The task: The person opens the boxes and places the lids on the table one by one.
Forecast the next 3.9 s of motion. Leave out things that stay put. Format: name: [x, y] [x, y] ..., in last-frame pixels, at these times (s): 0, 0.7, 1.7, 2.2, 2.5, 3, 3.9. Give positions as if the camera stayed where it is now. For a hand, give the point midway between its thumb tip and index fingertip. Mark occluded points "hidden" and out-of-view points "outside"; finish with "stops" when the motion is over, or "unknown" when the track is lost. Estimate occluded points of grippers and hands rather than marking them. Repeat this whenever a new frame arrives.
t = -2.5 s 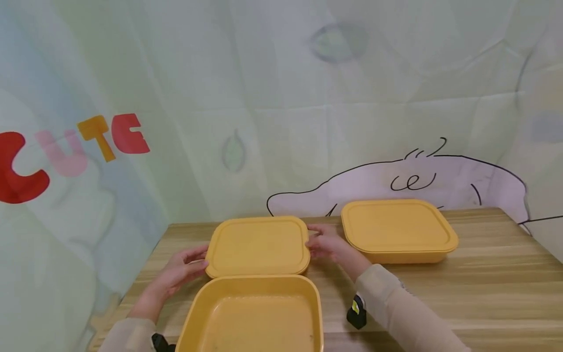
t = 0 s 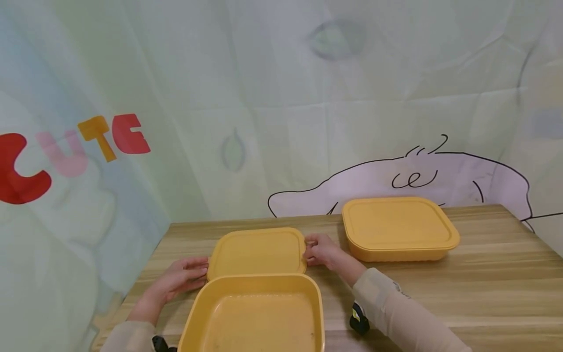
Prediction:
left hand: [199, 264] [194, 260] [221, 245] [238, 244] [244, 243] [258, 244] [281, 242]
right hand: [293, 246] [296, 245] [303, 249] [315, 252] [325, 252] [341, 254] [386, 243]

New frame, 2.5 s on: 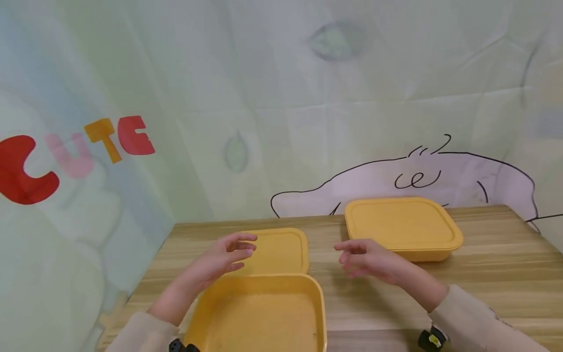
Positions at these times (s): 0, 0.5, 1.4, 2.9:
left hand: [246, 243] [261, 243] [283, 242] [313, 235]
right hand: [327, 252] [343, 254] [388, 243] [424, 225]

